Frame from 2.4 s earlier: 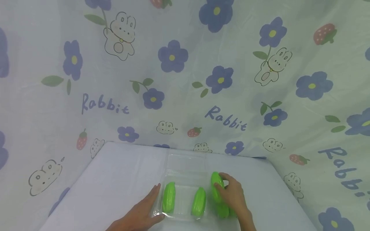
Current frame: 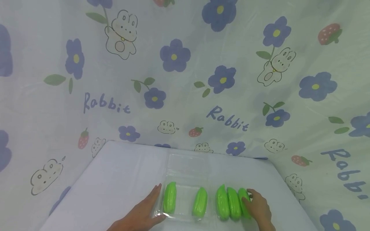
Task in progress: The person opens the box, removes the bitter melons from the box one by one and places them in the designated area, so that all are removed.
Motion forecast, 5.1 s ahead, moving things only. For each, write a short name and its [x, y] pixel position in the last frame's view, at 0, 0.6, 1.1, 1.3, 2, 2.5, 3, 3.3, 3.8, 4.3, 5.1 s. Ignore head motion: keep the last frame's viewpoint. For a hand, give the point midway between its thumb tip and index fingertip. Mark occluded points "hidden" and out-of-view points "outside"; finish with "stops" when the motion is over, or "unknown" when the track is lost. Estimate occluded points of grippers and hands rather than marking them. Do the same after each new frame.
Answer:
green bitter melon: [200, 203] [200, 203] [200, 203] [200, 203] [198, 202] [196, 198] [199, 192] [205, 190] [218, 187] [233, 187] [254, 195]
right hand: [244, 197] [239, 188] [209, 187] [199, 189] [192, 197] [193, 197] [198, 191] [203, 188] [216, 184] [232, 185] [255, 192]

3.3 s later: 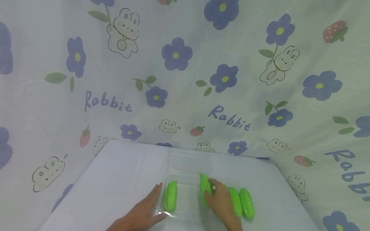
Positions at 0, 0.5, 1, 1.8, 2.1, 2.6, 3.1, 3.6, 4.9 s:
green bitter melon: [206, 189] [219, 187] [234, 187] [255, 195] [258, 198] [260, 203] [258, 205] stops
right hand: [204, 187] [217, 184] [233, 184] [257, 192] [259, 195] [260, 202] [259, 204] [256, 197] [220, 183]

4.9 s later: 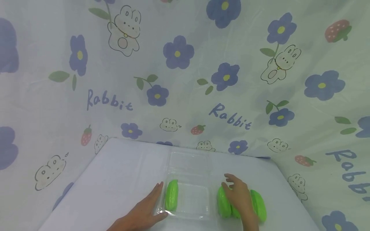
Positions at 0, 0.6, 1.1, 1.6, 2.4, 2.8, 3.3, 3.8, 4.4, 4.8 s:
green bitter melon: [172, 195] [172, 195] [172, 195] [172, 194] [171, 193] [175, 191] [186, 186] [202, 181] [226, 178] [242, 181]
right hand: [221, 181] [200, 180] [180, 184] [168, 191] [168, 190] [172, 189] [183, 184] [201, 179] [227, 175] [244, 178]

